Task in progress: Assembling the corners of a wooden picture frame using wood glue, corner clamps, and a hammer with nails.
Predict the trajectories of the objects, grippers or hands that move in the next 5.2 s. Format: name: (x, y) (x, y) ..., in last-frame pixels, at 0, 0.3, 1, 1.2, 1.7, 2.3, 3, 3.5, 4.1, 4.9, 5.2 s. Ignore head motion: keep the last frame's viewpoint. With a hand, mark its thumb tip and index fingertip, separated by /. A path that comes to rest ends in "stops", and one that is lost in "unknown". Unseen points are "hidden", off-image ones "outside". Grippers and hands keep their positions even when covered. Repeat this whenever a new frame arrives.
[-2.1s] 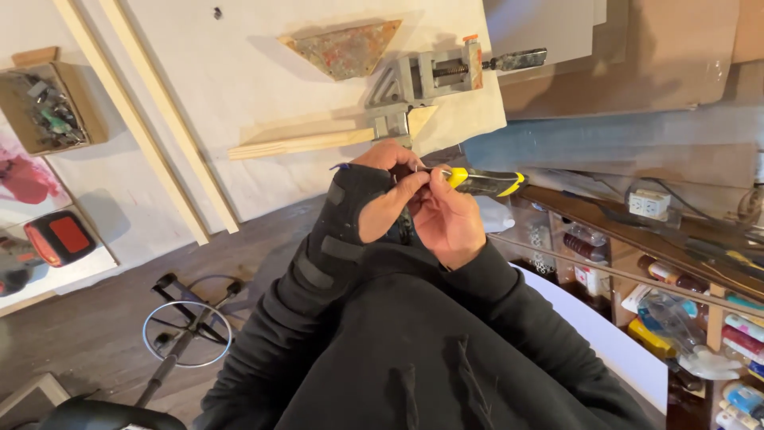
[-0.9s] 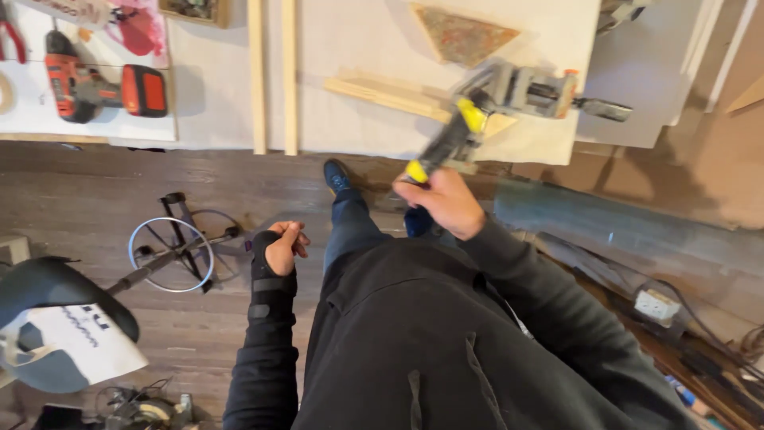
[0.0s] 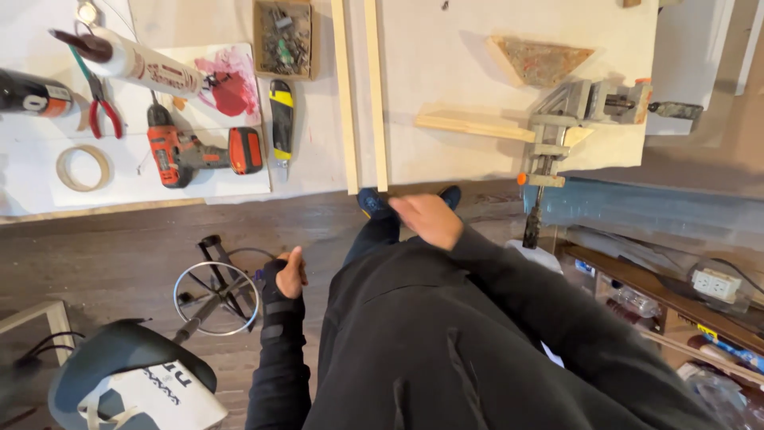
L-shaped wooden frame half: (376, 90) (376, 90) (376, 90) (376, 90) (376, 90) (351, 82) (418, 255) (333, 307) (211, 354) (168, 283) (250, 224)
white glue bottle with brown nozzle: (141, 66) (141, 66) (141, 66) (141, 66) (141, 66) (141, 66) (141, 66) (141, 66) (141, 66) (357, 1) (663, 60)
left hand: (292, 247)/(300, 270) (313, 225)/(322, 242) (392, 224)/(382, 229) (403, 212)/(394, 215) (377, 134)/(367, 130) (344, 99)/(337, 106) (404, 273)/(407, 247) (357, 305)/(343, 284) (235, 346)/(211, 332) (198, 292)/(184, 270) (268, 231)/(271, 204)
right hand: (393, 203)/(402, 217) (451, 214)/(441, 220) (495, 213)/(489, 208) (500, 219)/(500, 215) (518, 227)/(519, 234) (546, 238)/(542, 237) (453, 211)/(441, 205) (354, 261)/(351, 270) (191, 112)/(192, 121) outside (647, 89)/(662, 18)

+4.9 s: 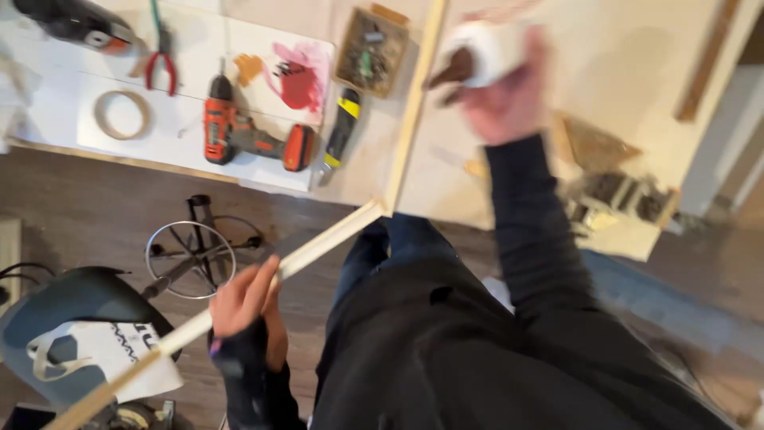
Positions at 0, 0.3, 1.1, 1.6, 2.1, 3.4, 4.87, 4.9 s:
L-shaped wooden frame half: (269, 275) (376, 243) (543, 305) (556, 317) stops
white glue bottle with brown nozzle: (492, 50) outside outside outside outside outside outside outside
left hand: (276, 285)/(273, 261) (363, 243)/(382, 221) (492, 285)/(527, 270) (503, 295)/(538, 280) stops
right hand: (538, 35)/(482, 23) outside outside outside outside outside outside outside

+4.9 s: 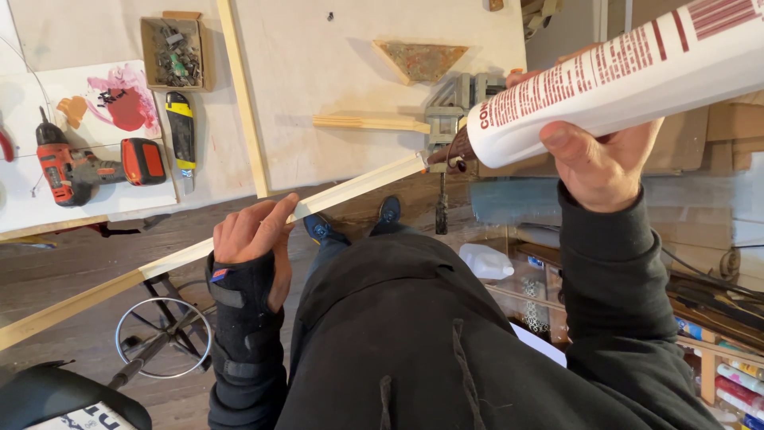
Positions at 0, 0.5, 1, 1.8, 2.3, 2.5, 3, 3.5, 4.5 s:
L-shaped wooden frame half: (279, 215) (279, 216) (279, 216) (172, 271) (116, 300) (139, 295) (171, 300) (170, 309) (170, 312)
white glue bottle with brown nozzle: (603, 87) (598, 74) (600, 88) (627, 83) (658, 98) (652, 114) (642, 100) (627, 95) (619, 98)
right hand: (549, 132)/(573, 57) (548, 123)/(572, 47) (551, 134)/(570, 60) (583, 122)/(589, 62) (668, 136)/(703, 65) (641, 140)/(696, 61) (589, 142)/(633, 64) (575, 133)/(626, 48) (570, 141)/(608, 57)

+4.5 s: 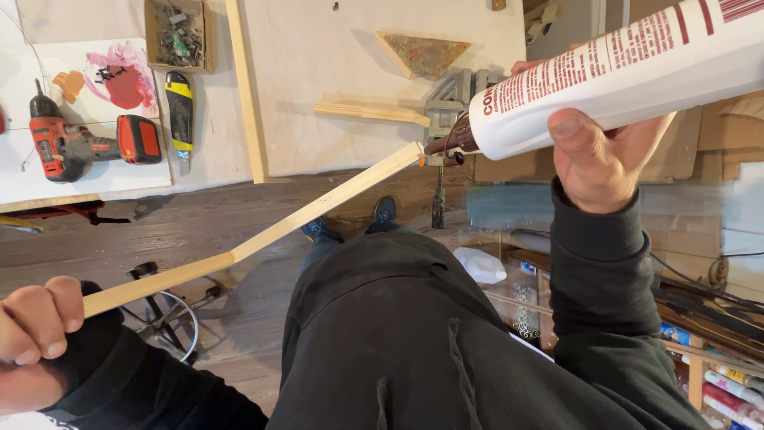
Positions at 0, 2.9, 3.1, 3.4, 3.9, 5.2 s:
L-shaped wooden frame half: (155, 284) hidden (87, 73) (382, 88) (392, 100) (383, 100)
white glue bottle with brown nozzle: (609, 78) (94, 91) stops
short mitred wood strip: (396, 113) (396, 113) (396, 113) (396, 113) (396, 113) (423, 116)
right hand: (561, 119)/(600, 40) (345, 201)/(343, 217) (411, 198)/(411, 211) (435, 199)/(433, 210) (443, 197)/(442, 204) (449, 198)/(452, 197)

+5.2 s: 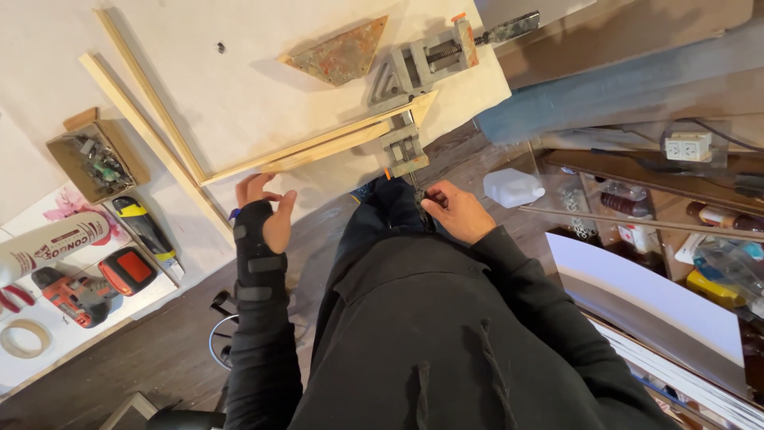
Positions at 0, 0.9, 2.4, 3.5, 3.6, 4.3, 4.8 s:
L-shaped wooden frame half: (158, 146) (162, 150) (100, 367) (359, 19) (364, 19) (367, 20) (373, 20)
paint-stained triangular wooden block: (339, 55) (339, 55) (339, 55) (339, 55) (339, 55) (330, 65) (355, 66)
short mitred wood strip: (349, 140) (377, 123) stops
left hand: (293, 195)/(271, 172) (220, 207)/(191, 205) (74, 396)/(74, 381) outside outside (322, 100)/(302, 28) (366, 106)/(331, 33)
right hand: (425, 203)/(431, 194) (426, 205)/(434, 196) (470, 189)/(468, 177) (369, 49)/(370, 28) (372, 42)/(373, 24) (373, 35)/(377, 13) (386, 31)/(383, 7)

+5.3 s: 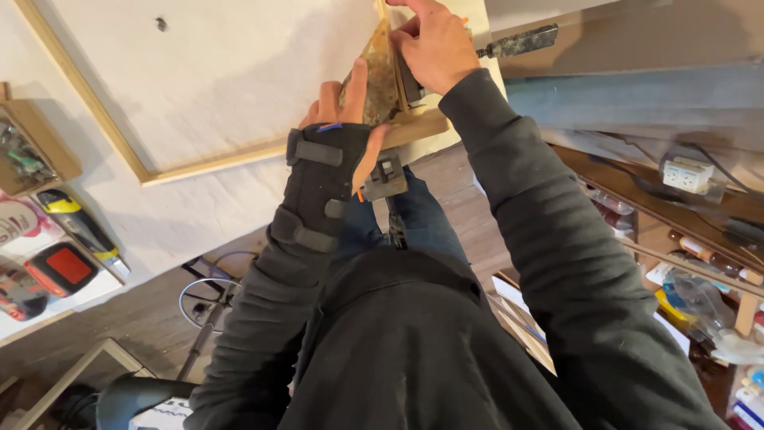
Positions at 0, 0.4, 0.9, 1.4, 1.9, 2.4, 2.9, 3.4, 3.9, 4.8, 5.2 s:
L-shaped wooden frame half: (263, 152) (263, 152) (265, 161) (235, 175) (152, 234) stops
L-shaped wooden frame half: (384, 18) (388, 30) (379, 29) (368, 28) (343, 31) (343, 31) (343, 31) (343, 31) (343, 31) (362, 60) (350, 75)
paint-stained triangular wooden block: (377, 76) (376, 74) (347, 117) (340, 120) (346, 81) (353, 86) (342, 88) (348, 86) (356, 85) (352, 108) (352, 108)
grey metal corner clamp: (409, 93) (409, 93) (409, 93) (409, 93) (409, 93) (395, 100) (383, 101) (390, 95) (397, 95) stops
left hand: (385, 132)/(356, 57) (385, 130)/(354, 59) (257, 183)/(265, 148) (245, 177)/(265, 149) (361, 125)/(315, 47) (369, 130)/(334, 58) (361, 135)/(327, 81) (367, 128)/(328, 78) (367, 129)/(323, 72) (368, 65)/(370, 22) unknown
right hand: (399, 34)/(393, 1) (397, 32)/(403, 27) (367, 138)/(327, 85) (362, 117)/(339, 83) (399, 214)/(407, 199) (377, 251)/(399, 231) (389, 240)/(387, 234) (397, 232)/(377, 236) (371, 227)/(384, 229) (502, 73)/(521, 48) (498, 72)/(508, 40)

